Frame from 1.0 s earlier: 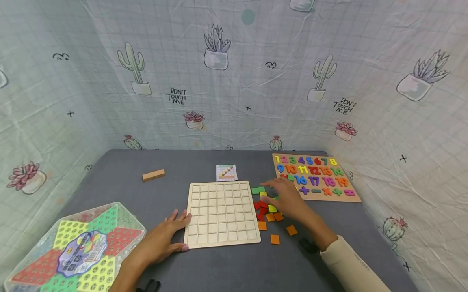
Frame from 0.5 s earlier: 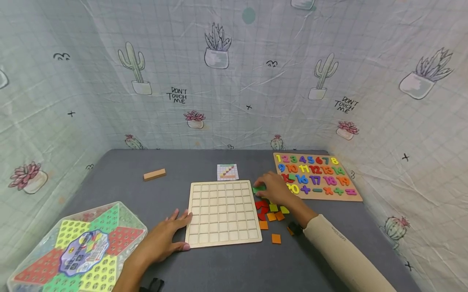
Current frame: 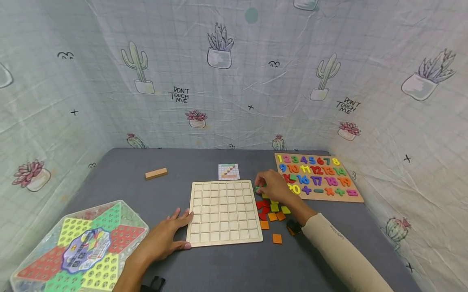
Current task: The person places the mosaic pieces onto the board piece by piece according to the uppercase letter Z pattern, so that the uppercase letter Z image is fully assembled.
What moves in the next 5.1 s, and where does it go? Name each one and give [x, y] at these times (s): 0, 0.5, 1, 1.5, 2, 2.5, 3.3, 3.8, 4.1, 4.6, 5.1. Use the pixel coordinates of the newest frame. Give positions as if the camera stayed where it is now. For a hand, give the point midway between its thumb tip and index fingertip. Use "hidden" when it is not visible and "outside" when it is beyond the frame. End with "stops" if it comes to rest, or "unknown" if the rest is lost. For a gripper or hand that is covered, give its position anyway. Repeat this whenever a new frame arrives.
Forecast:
green square tile: [258, 190] [238, 184] [215, 185] [207, 186] stops
green square tile: [264, 189] [264, 189] [264, 189] [264, 189] [264, 189] [264, 189] [264, 190] [260, 185] [249, 184] [229, 187] [215, 187]
right hand: [254, 189] [237, 185] [215, 185] [207, 185] [208, 187] [235, 183] [263, 192] [256, 185] [248, 184] [228, 186] [216, 186]

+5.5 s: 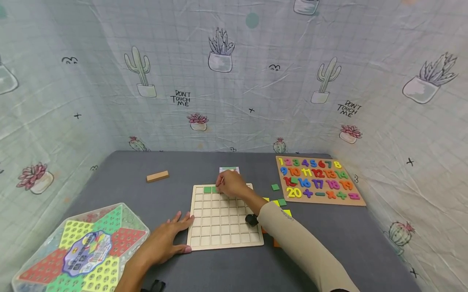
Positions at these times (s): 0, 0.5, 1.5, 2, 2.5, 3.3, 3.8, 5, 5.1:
green square tile: [275, 187] [274, 187] [272, 189] [250, 186] [228, 190] [223, 189] stops
right hand: [215, 189] [239, 183] [271, 189] [249, 186] [228, 189] [223, 188] [223, 188] [251, 188] [256, 189]

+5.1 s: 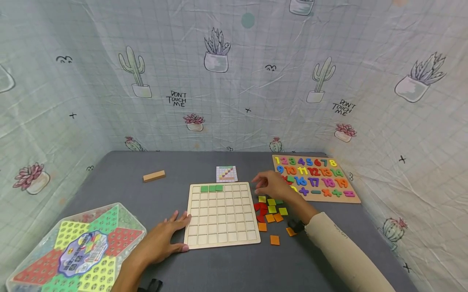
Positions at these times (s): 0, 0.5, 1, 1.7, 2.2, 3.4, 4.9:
green square tile: [279, 200] [279, 200] [278, 200] [268, 194] [248, 190] [223, 187] [228, 188]
right hand: [253, 188] [270, 195] [274, 202] [266, 194] [248, 190] [222, 188] [261, 188]

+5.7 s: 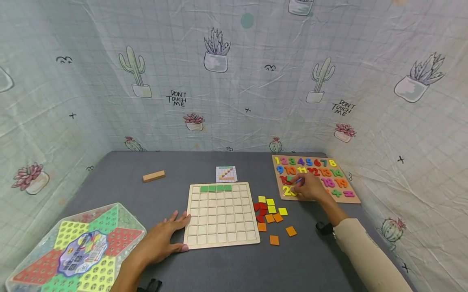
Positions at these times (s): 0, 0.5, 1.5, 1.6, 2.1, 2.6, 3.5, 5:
green square tile: [290, 178] [290, 179] [255, 184] [249, 184] [236, 188] stops
right hand: [290, 187] [288, 181] [254, 182] [249, 183] [235, 187] [234, 189] [233, 187] [256, 205]

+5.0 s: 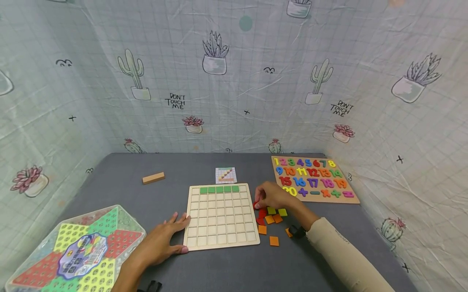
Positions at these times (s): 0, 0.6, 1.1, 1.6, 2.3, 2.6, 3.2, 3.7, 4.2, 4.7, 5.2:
red quarter-circle tile: [256, 206] [245, 197] [235, 198] stops
yellow square tile: [262, 201] [262, 201] [262, 201] [262, 201] [262, 201] [262, 201] [262, 201] [265, 201] [252, 195] [235, 195] [229, 195]
right hand: [255, 205] [244, 197] [234, 195] [234, 194] [235, 194] [243, 190] [263, 197] [263, 202] [250, 194] [235, 194] [228, 195]

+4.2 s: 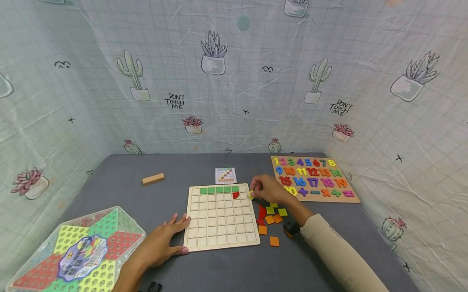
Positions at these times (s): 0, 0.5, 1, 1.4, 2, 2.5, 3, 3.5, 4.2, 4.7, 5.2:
yellow square tile: [252, 195] [235, 195] [228, 195] stops
red quarter-circle tile: [263, 209] [263, 209] [263, 209] [263, 209] [263, 209] [263, 209] [262, 208] [256, 207] [237, 205] [229, 203] [228, 203]
right hand: [249, 194] [235, 194] [228, 195] [226, 196] [235, 196] [253, 204] [260, 210] [254, 208] [236, 205] [229, 203] [227, 203]

